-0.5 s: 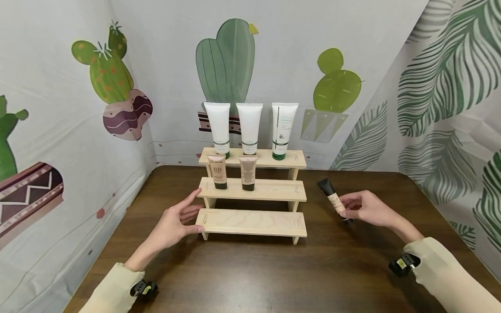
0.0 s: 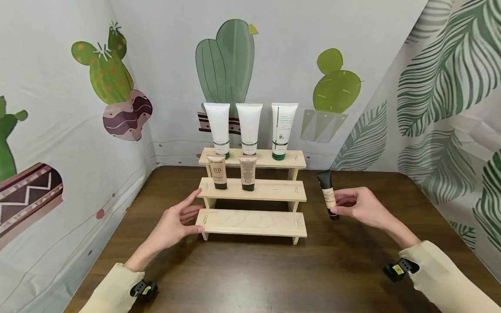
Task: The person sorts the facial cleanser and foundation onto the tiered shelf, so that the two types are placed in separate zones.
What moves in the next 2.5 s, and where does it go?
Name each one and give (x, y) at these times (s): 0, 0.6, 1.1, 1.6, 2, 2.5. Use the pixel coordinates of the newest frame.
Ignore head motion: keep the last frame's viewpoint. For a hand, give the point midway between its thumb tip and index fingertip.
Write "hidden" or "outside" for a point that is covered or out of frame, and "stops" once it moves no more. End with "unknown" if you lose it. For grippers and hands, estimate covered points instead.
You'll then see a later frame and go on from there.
black and beige foundation tube: (329, 195) (321, 178) (304, 172) (290, 169) (284, 169) (281, 170)
right hand: (332, 203) (322, 190) (302, 181) (287, 179) (282, 177) (280, 179)

